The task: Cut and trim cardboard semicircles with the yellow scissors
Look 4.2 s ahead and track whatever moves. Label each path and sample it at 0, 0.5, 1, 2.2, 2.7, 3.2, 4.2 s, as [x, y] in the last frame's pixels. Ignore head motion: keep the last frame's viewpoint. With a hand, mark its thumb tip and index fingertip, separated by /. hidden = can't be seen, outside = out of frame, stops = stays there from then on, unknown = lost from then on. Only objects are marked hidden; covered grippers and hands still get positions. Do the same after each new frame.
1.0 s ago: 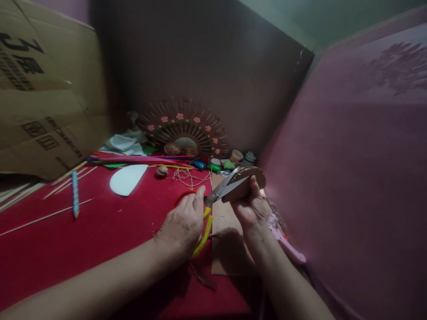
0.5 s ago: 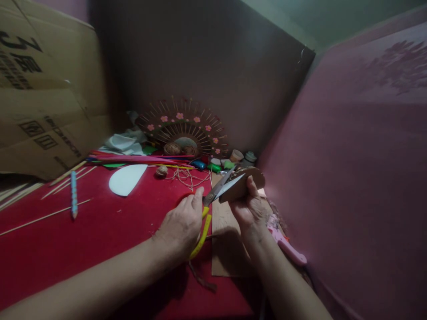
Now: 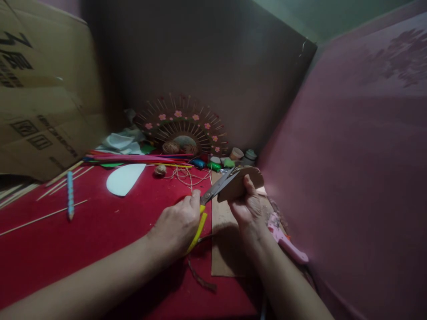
yellow-handled scissors: [204, 201] [202, 202] [201, 200] [196, 196] [200, 198] stops
stacked cardboard semicircles: [240, 183] [239, 184] [239, 185] [235, 187] [234, 191] stops
left hand: [192, 212]/[197, 198] [188, 211]/[192, 208] [192, 211]/[195, 204] [188, 207]/[189, 203] [195, 208]/[199, 188] stops
right hand: [244, 177]/[244, 170] [243, 175]/[244, 170] [239, 179]/[242, 174] [234, 182]/[239, 174] [235, 186]/[237, 179] [233, 188]/[237, 178] [232, 190]/[236, 176]

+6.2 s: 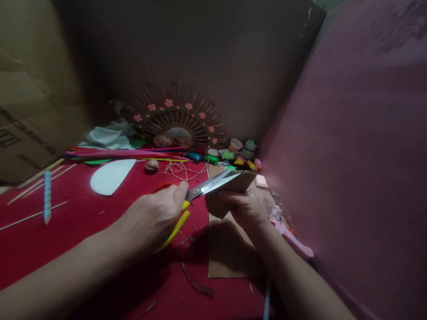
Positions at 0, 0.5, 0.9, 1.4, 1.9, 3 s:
stacked cardboard semicircles: [229, 191] [228, 191] [227, 191] [221, 196] [219, 198] [220, 200]
left hand: [180, 204]/[188, 191] [172, 203]/[175, 206] [173, 200]/[183, 181] [178, 201]/[183, 188] [171, 198]/[174, 200] unknown
right hand: [221, 195]/[229, 179] [220, 196]/[226, 181] [219, 199]/[223, 182] [213, 206]/[214, 189] [213, 207]/[214, 189] [214, 209]/[214, 196]

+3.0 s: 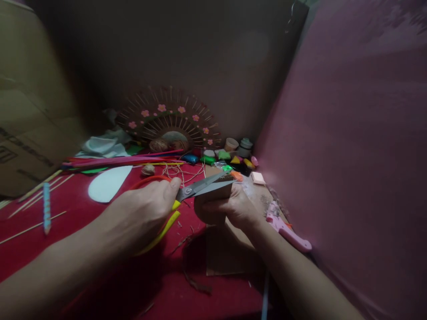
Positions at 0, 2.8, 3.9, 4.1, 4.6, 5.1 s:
yellow-handled scissors: hidden [174, 188] [177, 198] [177, 200] [180, 202] [179, 204]
stacked cardboard semicircles: [212, 200] [216, 194] [218, 192] stops
right hand: [207, 209]/[206, 197] [210, 202]/[212, 186] [214, 198]/[216, 183] [217, 194]/[219, 179] stops

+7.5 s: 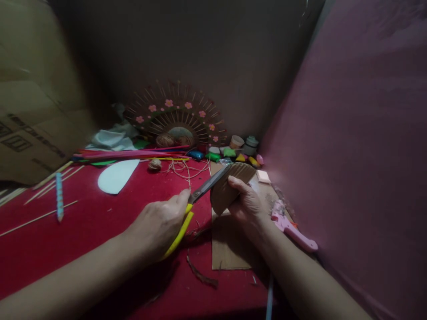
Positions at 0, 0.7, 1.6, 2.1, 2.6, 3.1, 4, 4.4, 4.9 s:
yellow-handled scissors: [191, 199] [187, 191] [210, 205] [206, 212] [202, 214] [201, 217] [203, 217] [206, 216] [209, 215]
stacked cardboard semicircles: [231, 185] [234, 181] [255, 176] [252, 181] [246, 183] [244, 184] [245, 182] [249, 182] [250, 183]
left hand: [187, 209]/[190, 204] [186, 206]/[189, 193] [198, 218]/[202, 193] [191, 228]/[196, 200] [187, 233]/[193, 215] [187, 236]/[193, 231] [194, 230]/[192, 205] [194, 229]/[195, 209] [197, 232]/[197, 225]
right hand: [229, 179]/[233, 171] [237, 173]/[238, 166] [262, 167]/[263, 160] [258, 171]/[260, 165] [255, 173]/[255, 165] [252, 175]/[254, 168] [253, 174]/[252, 168] [255, 174]/[254, 169] [256, 175]/[257, 171]

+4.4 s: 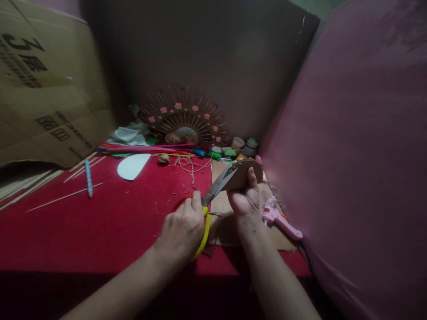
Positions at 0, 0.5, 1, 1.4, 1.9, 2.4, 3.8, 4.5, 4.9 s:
yellow-handled scissors: [206, 201] [208, 201] [204, 198] [197, 196] [209, 204] [211, 206] [211, 165] [196, 159] [197, 166]
stacked cardboard semicircles: [243, 175] [244, 176] [242, 175] [240, 177] [243, 176] [244, 176] [229, 178] [218, 170] [217, 174]
left hand: [195, 210]/[197, 195] [198, 212]/[198, 209] [195, 209]/[196, 206] [191, 208]/[192, 190] [203, 215]/[200, 194] [203, 217]/[204, 199] [221, 187]/[212, 170] [207, 175]/[199, 174] [204, 181]/[199, 177]
right hand: [249, 168]/[248, 164] [249, 169]/[250, 166] [248, 169]/[250, 167] [248, 169]/[248, 167] [249, 169]/[249, 167] [252, 168]/[251, 164] [229, 172]/[231, 169] [220, 171]/[220, 163] [214, 172]/[214, 167]

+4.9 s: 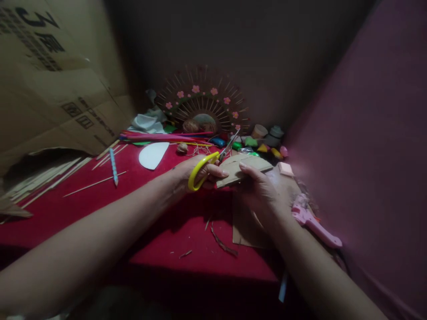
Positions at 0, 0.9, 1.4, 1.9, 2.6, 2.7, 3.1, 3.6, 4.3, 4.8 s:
yellow-handled scissors: [220, 156] [219, 157] [217, 156] [221, 160] [219, 162] [220, 161] [219, 156] [214, 154] [224, 175] [214, 152]
stacked cardboard semicircles: [243, 167] [238, 173] [243, 172] [246, 169] [239, 172] [244, 171] [247, 168] [238, 166] [245, 182] [244, 176]
left hand: [229, 174]/[222, 169] [231, 169]/[221, 170] [230, 170]/[227, 168] [231, 182]/[230, 172] [226, 187]/[224, 179] [227, 186]/[227, 180] [223, 181]/[222, 174] [222, 178]/[224, 156] [223, 188]/[233, 173] [223, 173]/[222, 148]
right hand: [240, 165]/[239, 158] [238, 172]/[237, 163] [245, 171]/[238, 165] [238, 173]/[234, 171] unknown

